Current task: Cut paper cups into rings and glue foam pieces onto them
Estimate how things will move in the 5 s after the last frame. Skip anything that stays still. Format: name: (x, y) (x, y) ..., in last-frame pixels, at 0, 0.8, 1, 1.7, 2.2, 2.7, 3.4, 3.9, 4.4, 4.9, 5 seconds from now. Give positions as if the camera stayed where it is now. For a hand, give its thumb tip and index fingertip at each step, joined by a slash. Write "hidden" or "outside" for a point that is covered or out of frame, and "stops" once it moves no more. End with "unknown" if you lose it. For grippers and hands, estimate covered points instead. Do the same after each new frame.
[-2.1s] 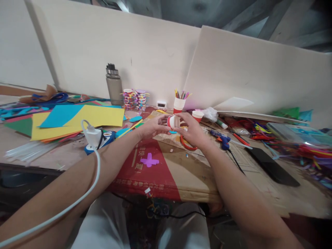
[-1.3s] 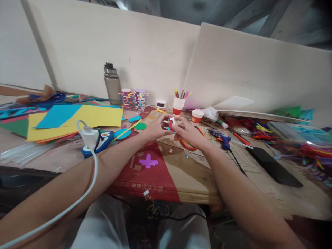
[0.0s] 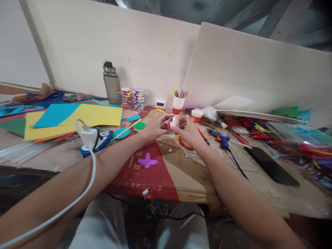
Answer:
white paper cup bottom: (174, 123) (174, 123) (174, 123) (174, 121) (167, 119) (169, 121) (171, 124) stops
left hand: (174, 134)/(177, 117) (175, 133)/(178, 118) (176, 132)/(179, 116) (177, 131)/(178, 115) (167, 121)/(172, 117) (169, 123)/(172, 118) (172, 126)/(175, 118) (167, 119)/(173, 120) stops
right hand: (171, 127)/(178, 123) (171, 128)/(178, 121) (171, 127)/(176, 119) (173, 126)/(175, 118) (179, 116)/(174, 117) (174, 123)/(175, 117) (170, 132)/(170, 118) stops

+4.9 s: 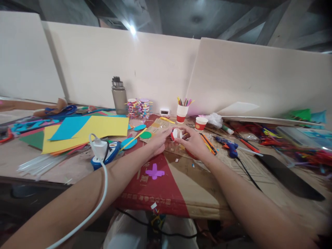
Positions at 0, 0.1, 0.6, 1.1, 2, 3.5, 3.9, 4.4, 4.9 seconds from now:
white paper cup bottom: (177, 133) (177, 133) (175, 142) (172, 149) stops
red cup ring with purple center: (173, 136) (172, 135) (165, 127) (166, 130) (165, 129) (165, 141) stops
blue and green foam disc: hidden hidden hidden (176, 138) (182, 129) (175, 128) (177, 131) (166, 126) (165, 126)
left hand: (174, 128)/(178, 128) (173, 128)/(178, 128) (161, 119)/(166, 123) (162, 121)/(167, 126) (160, 121)/(167, 125) (175, 128)/(174, 131) (176, 130)/(175, 133) (167, 124)/(163, 126) (165, 124)/(163, 125)
right hand: (176, 139)/(176, 129) (176, 139)/(177, 129) (173, 146)/(174, 139) (176, 141)/(176, 137) (184, 130)/(182, 131) (177, 131)/(176, 129) (180, 129)/(180, 131) (171, 139)/(172, 140) (157, 178)/(155, 174)

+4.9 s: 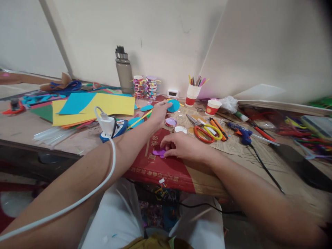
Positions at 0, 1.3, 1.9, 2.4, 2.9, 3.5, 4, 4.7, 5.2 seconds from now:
blue and green foam disc: (173, 106) (174, 107) (177, 109) (187, 117) (185, 108) (183, 107) (179, 108) (176, 104) (176, 105)
purple foam strip: (159, 153) (162, 152) (187, 113) (193, 109) (196, 106) (193, 111) (185, 121) stops
blue hot glue gun: (243, 132) (243, 132) (243, 132) (243, 132) (243, 132) (243, 132) (243, 132) (240, 129) (243, 125)
left hand: (173, 103)/(170, 105) (173, 105)/(171, 107) (178, 107)/(175, 108) (190, 114)/(188, 117) (182, 110)/(184, 110) (176, 109)/(181, 110) (181, 110)/(178, 107) (177, 105)/(174, 105) (178, 106)/(174, 105)
right hand: (163, 157)/(161, 152) (168, 151)/(167, 149) (183, 116)/(184, 116) (190, 111)/(192, 111) (195, 106)/(195, 108) (190, 113)/(191, 110) (185, 122)/(185, 114) (238, 132)/(244, 129) unknown

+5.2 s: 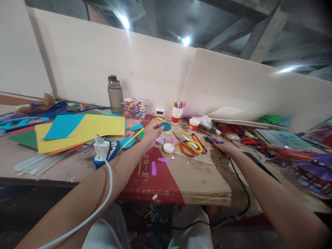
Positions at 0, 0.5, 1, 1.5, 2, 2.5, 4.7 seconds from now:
blue hot glue gun: (218, 140) (219, 136) (201, 120) (186, 127) (184, 129) (185, 129) (213, 141)

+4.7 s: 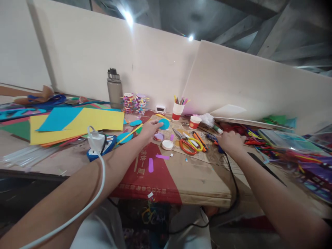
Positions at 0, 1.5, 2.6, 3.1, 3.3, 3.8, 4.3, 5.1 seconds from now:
blue and green foam disc: (164, 124) (163, 124) (169, 130) stops
left hand: (164, 124)/(163, 123) (164, 124)/(162, 124) (171, 129)/(169, 129) (172, 131)/(172, 130) (173, 131)/(173, 130) (175, 130)/(173, 130) (174, 129)/(172, 130) (173, 129)/(170, 132)
right hand: (216, 137)/(220, 138) (170, 141)/(172, 138) (177, 121)/(180, 124) (174, 123)/(178, 126) (174, 123)/(178, 127) (174, 124)/(177, 127) (173, 125)/(174, 128) (171, 126)/(174, 130)

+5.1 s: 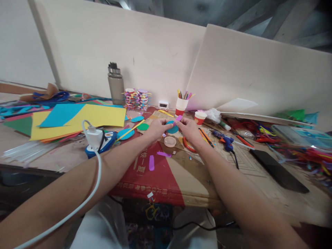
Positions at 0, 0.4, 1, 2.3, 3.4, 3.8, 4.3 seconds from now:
blue and green foam disc: (173, 127) (172, 123) (173, 117) (174, 122) stops
purple foam strip: (178, 119) (177, 113) (185, 117) (178, 112) (174, 114) stops
left hand: (176, 125)/(173, 128) (176, 118)/(175, 117) (170, 109)/(171, 123) (170, 123)/(168, 123) (174, 123)/(174, 123) (172, 121)/(174, 121) (174, 126)/(175, 122)
right hand: (174, 121)/(177, 126) (177, 118)/(171, 117) (173, 120)/(174, 119) (178, 121)/(180, 121) (176, 123)/(178, 123) (176, 123)/(181, 118) (176, 123)/(177, 117)

